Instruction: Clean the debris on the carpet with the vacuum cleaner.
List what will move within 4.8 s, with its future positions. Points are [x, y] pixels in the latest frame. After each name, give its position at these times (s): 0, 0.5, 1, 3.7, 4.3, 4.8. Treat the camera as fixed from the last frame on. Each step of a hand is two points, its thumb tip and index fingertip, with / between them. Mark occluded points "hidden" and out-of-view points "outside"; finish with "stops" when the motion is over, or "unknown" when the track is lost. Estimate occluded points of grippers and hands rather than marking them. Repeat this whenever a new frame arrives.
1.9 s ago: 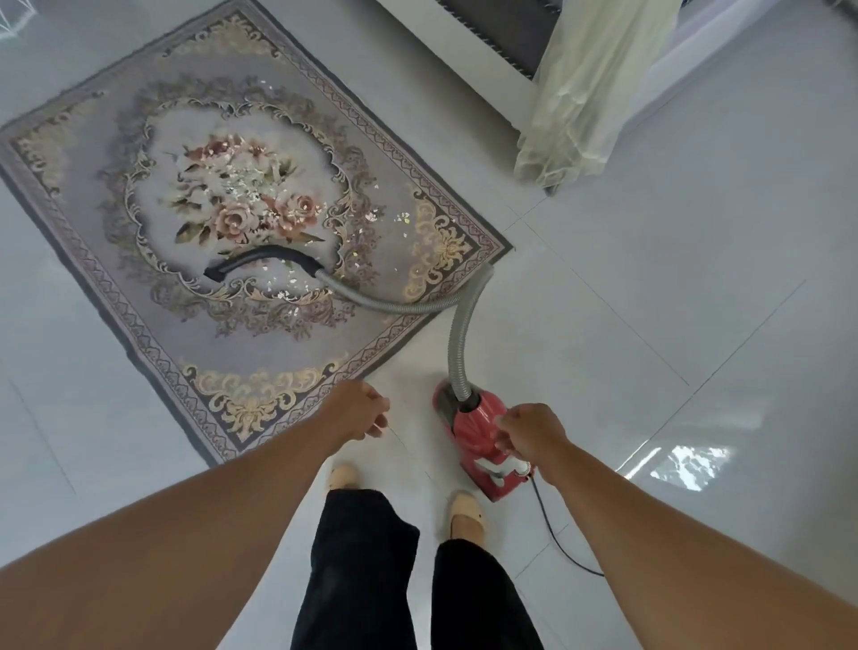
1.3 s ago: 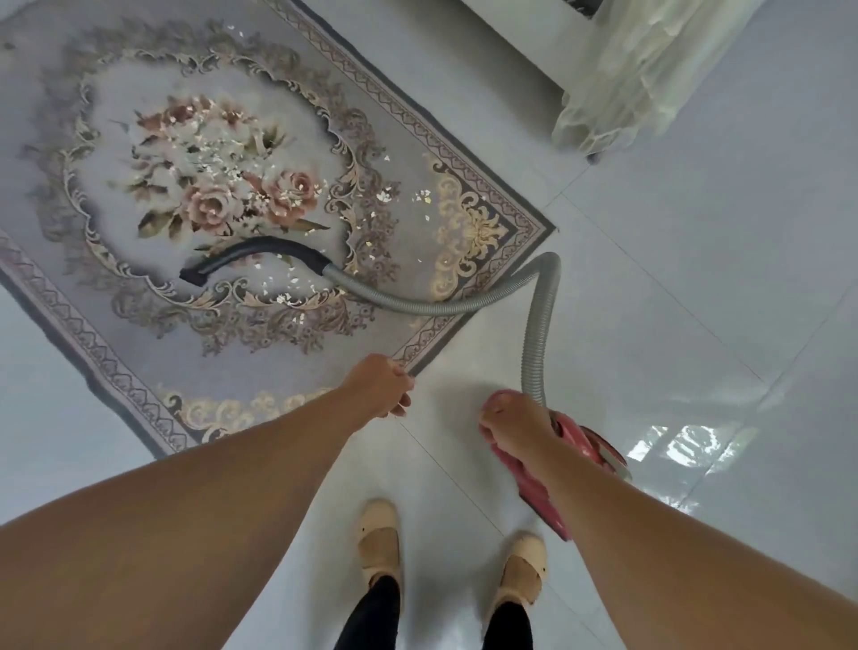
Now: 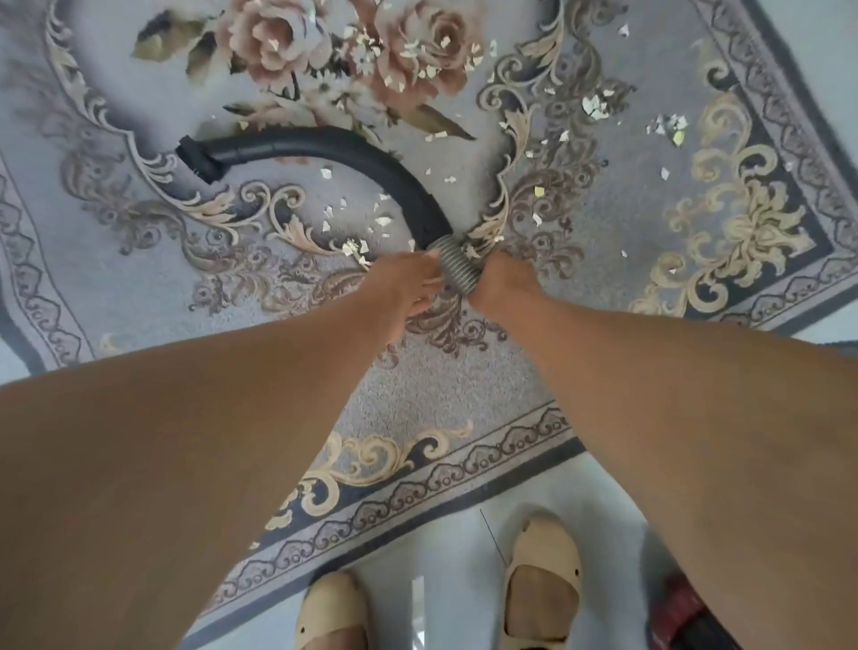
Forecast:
black vacuum cleaner wand with grey hose: [355, 151] [297, 197] [207, 106] outside [368, 604] [448, 404]
left hand: [438, 261]/[441, 267] [413, 195]/[381, 237] [408, 133]/[295, 192] outside outside outside
right hand: [465, 292]/[479, 271] [472, 297]/[475, 257] [659, 484]/[704, 399] outside outside unknown

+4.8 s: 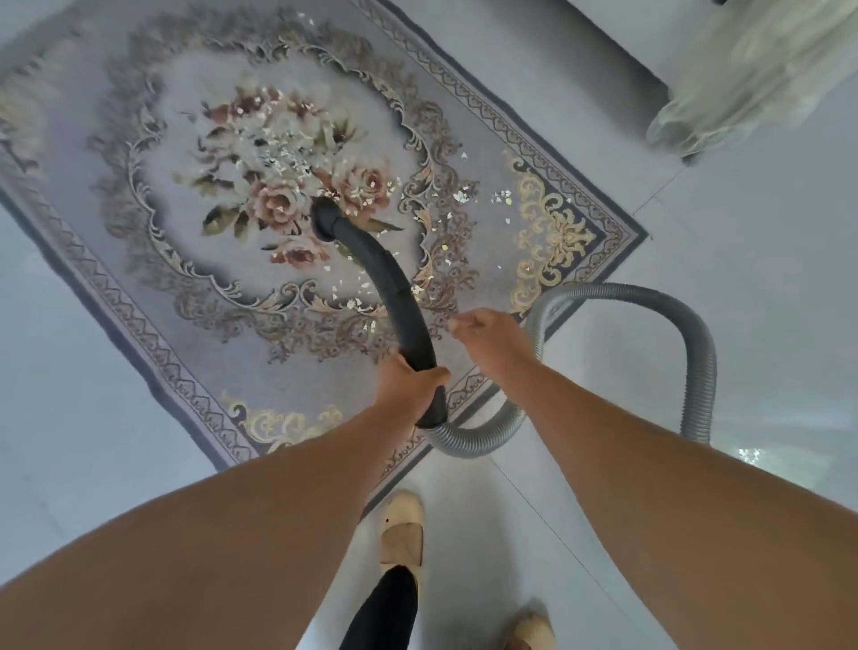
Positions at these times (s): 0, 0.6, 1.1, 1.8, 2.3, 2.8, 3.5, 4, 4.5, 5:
black vacuum cleaner wand with grey hose: [399, 302] [415, 308] [515, 266] [568, 270] [571, 279] [538, 269] [526, 237] [545, 243] [540, 228] [590, 179]
left hand: [453, 376]/[428, 363] [480, 363]/[457, 346] [489, 282]/[488, 286] [561, 257]/[567, 274] [548, 253]/[558, 273] [517, 256]/[525, 270] [516, 225]/[527, 243] [531, 227]/[540, 247] [535, 215]/[528, 230] [593, 167]/[579, 180]
right hand: [453, 320]/[449, 323] [401, 317]/[414, 335] [491, 266]/[507, 282] [562, 274]/[568, 281] [557, 282]/[569, 291] [531, 272]/[545, 276] [520, 240]/[533, 244] [543, 245]/[555, 249] [538, 233]/[542, 235] [596, 185]/[604, 189]

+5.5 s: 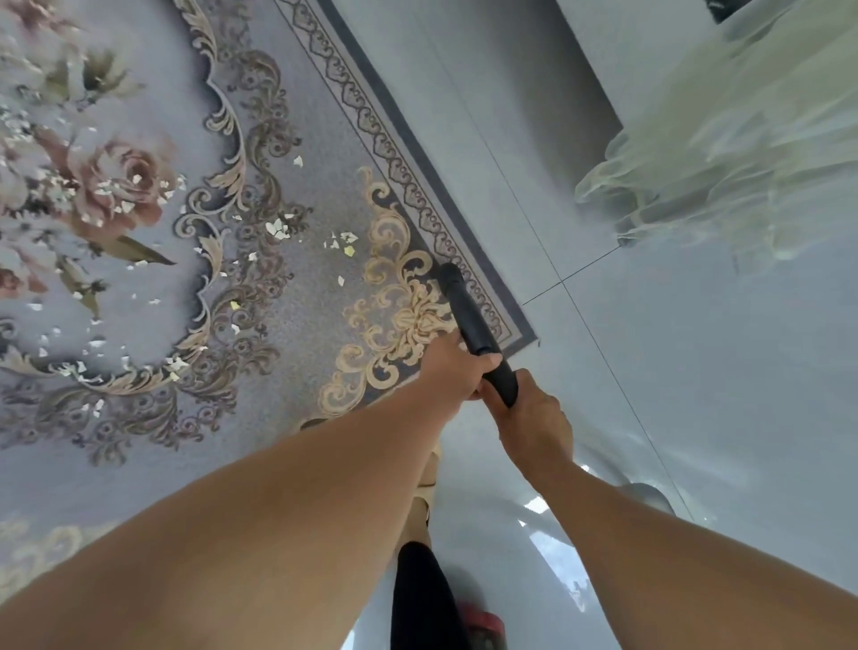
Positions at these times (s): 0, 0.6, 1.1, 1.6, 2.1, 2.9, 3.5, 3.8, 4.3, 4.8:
black vacuum cleaner wand with grey hose: [484, 346] [390, 298] [349, 265] [357, 297] [359, 282] [356, 321] [339, 326] [337, 361] [290, 282] [287, 289]
left hand: [497, 357]/[460, 329] [401, 302]/[371, 281] [354, 260]/[319, 245] [368, 300]/[328, 281] [368, 281]/[330, 263] [368, 325]/[326, 304] [337, 330]/[316, 313] [341, 368]/[321, 348] [268, 288]/[270, 275] [334, 396]/[342, 374]
right hand: [482, 379]/[509, 395] [385, 321]/[415, 333] [341, 282]/[376, 295] [356, 324]/[389, 333] [356, 304]/[386, 319] [355, 347]/[388, 354] [338, 345]/[369, 352] [342, 389]/[370, 392] [274, 289]/[313, 299] [263, 286]/[292, 304]

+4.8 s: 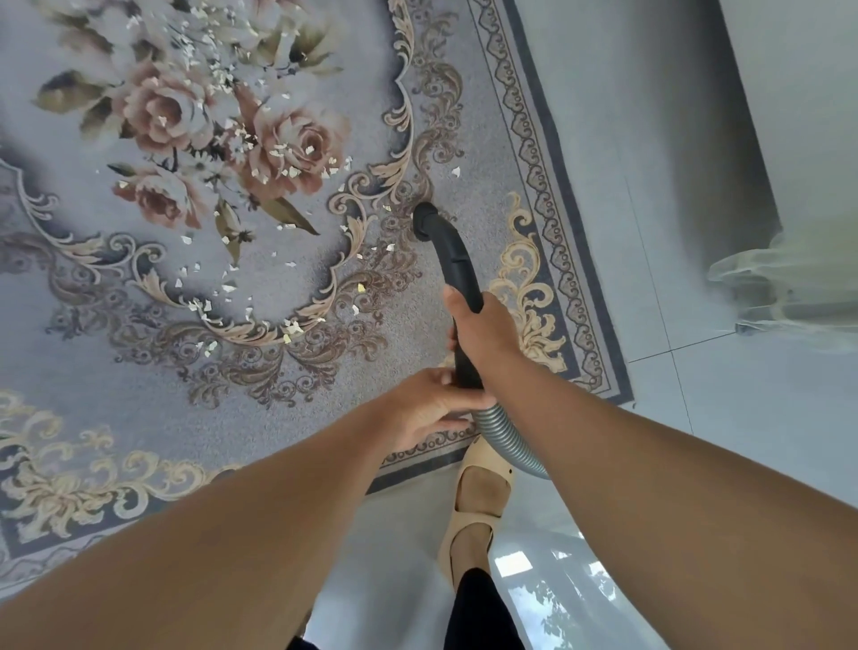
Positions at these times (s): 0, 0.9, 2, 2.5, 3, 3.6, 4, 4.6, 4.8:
black vacuum cleaner wand with grey hose: [468, 292] [449, 284] [445, 268] [472, 276] [492, 278] [356, 313] [354, 368] [311, 400] [341, 440]
left hand: [496, 408]/[494, 387] [432, 320]/[437, 323] [454, 243]/[419, 225] [482, 249]/[431, 214] [507, 250]/[471, 210] [360, 280]/[325, 249] [366, 333]/[340, 292] [322, 355]/[307, 329] [351, 395]/[330, 360]
right hand: [447, 283]/[456, 306] [439, 289]/[458, 302] [450, 344]/[472, 328] [502, 396]/[511, 377] [492, 413]/[509, 398] [388, 446]/[405, 430] [352, 507]/[371, 478] [307, 540]/[341, 518] [339, 583]/[372, 553]

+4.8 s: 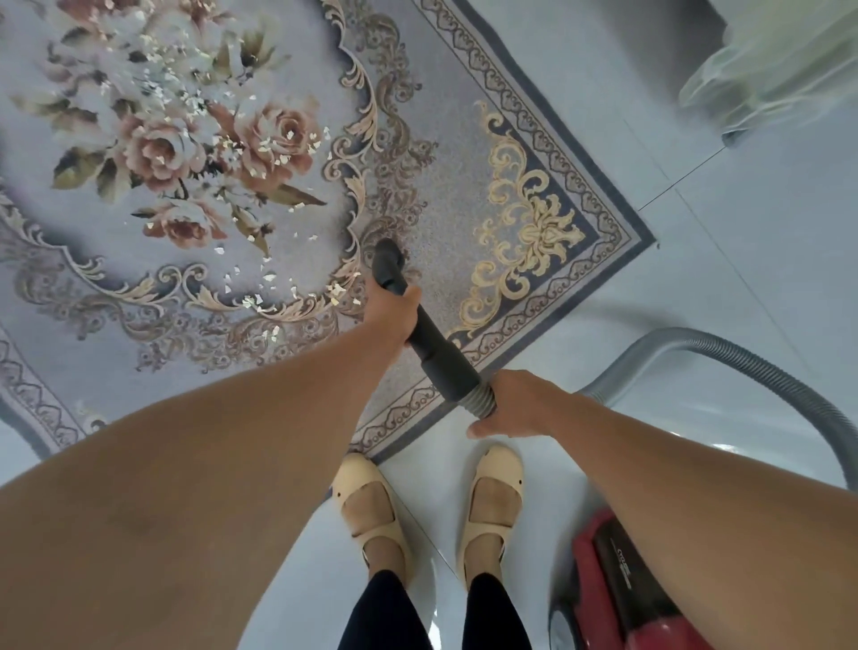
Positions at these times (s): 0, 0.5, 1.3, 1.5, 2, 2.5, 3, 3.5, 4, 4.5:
black vacuum cleaner wand with grey hose: [420, 327] [351, 322] [330, 364] [373, 380] [316, 390] [383, 386] [272, 401] [322, 416] [269, 411] [254, 404]
left hand: [413, 289]/[384, 275] [350, 284]/[316, 282] [321, 329]/[287, 317] [367, 351]/[329, 336] [303, 357]/[263, 351] [377, 363]/[319, 353] [255, 369]/[207, 370] [302, 393]/[247, 395] [251, 385]/[203, 387] [237, 379]/[195, 382]
right hand: [465, 432]/[482, 407] [410, 406]/[425, 385] [393, 456]/[408, 425] [440, 485]/[453, 454] [396, 479]/[405, 451] [465, 461]/[478, 429] [357, 469]/[365, 444] [416, 489]/[423, 462] [362, 486]/[368, 461] [351, 469]/[354, 449]

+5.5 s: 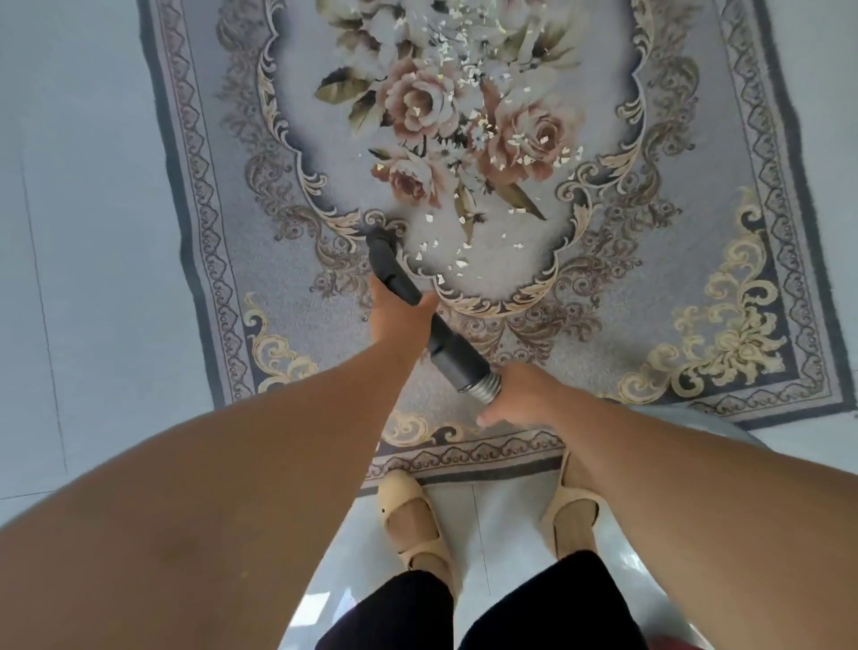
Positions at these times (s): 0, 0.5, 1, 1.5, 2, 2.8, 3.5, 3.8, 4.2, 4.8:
black vacuum cleaner wand with grey hose: [426, 319] [519, 361] [467, 290] [541, 342] [480, 293] [504, 313] [521, 278] [557, 294] [612, 316] [631, 305]
left hand: [431, 290]/[385, 272] [521, 336]/[460, 315] [465, 257]/[422, 248] [545, 314]/[482, 293] [480, 261]/[431, 251] [510, 283]/[459, 269] [522, 249]/[475, 235] [563, 261]/[512, 244] [622, 282]/[559, 254] [645, 273]/[581, 243]
right hand: [481, 424]/[489, 403] [588, 468]/[594, 457] [525, 391]/[536, 369] [610, 450]/[613, 434] [542, 392]/[547, 371] [567, 417]/[568, 396] [581, 380]/[587, 359] [611, 398]/[613, 383] [656, 423]/[657, 408] [673, 420]/[679, 407]

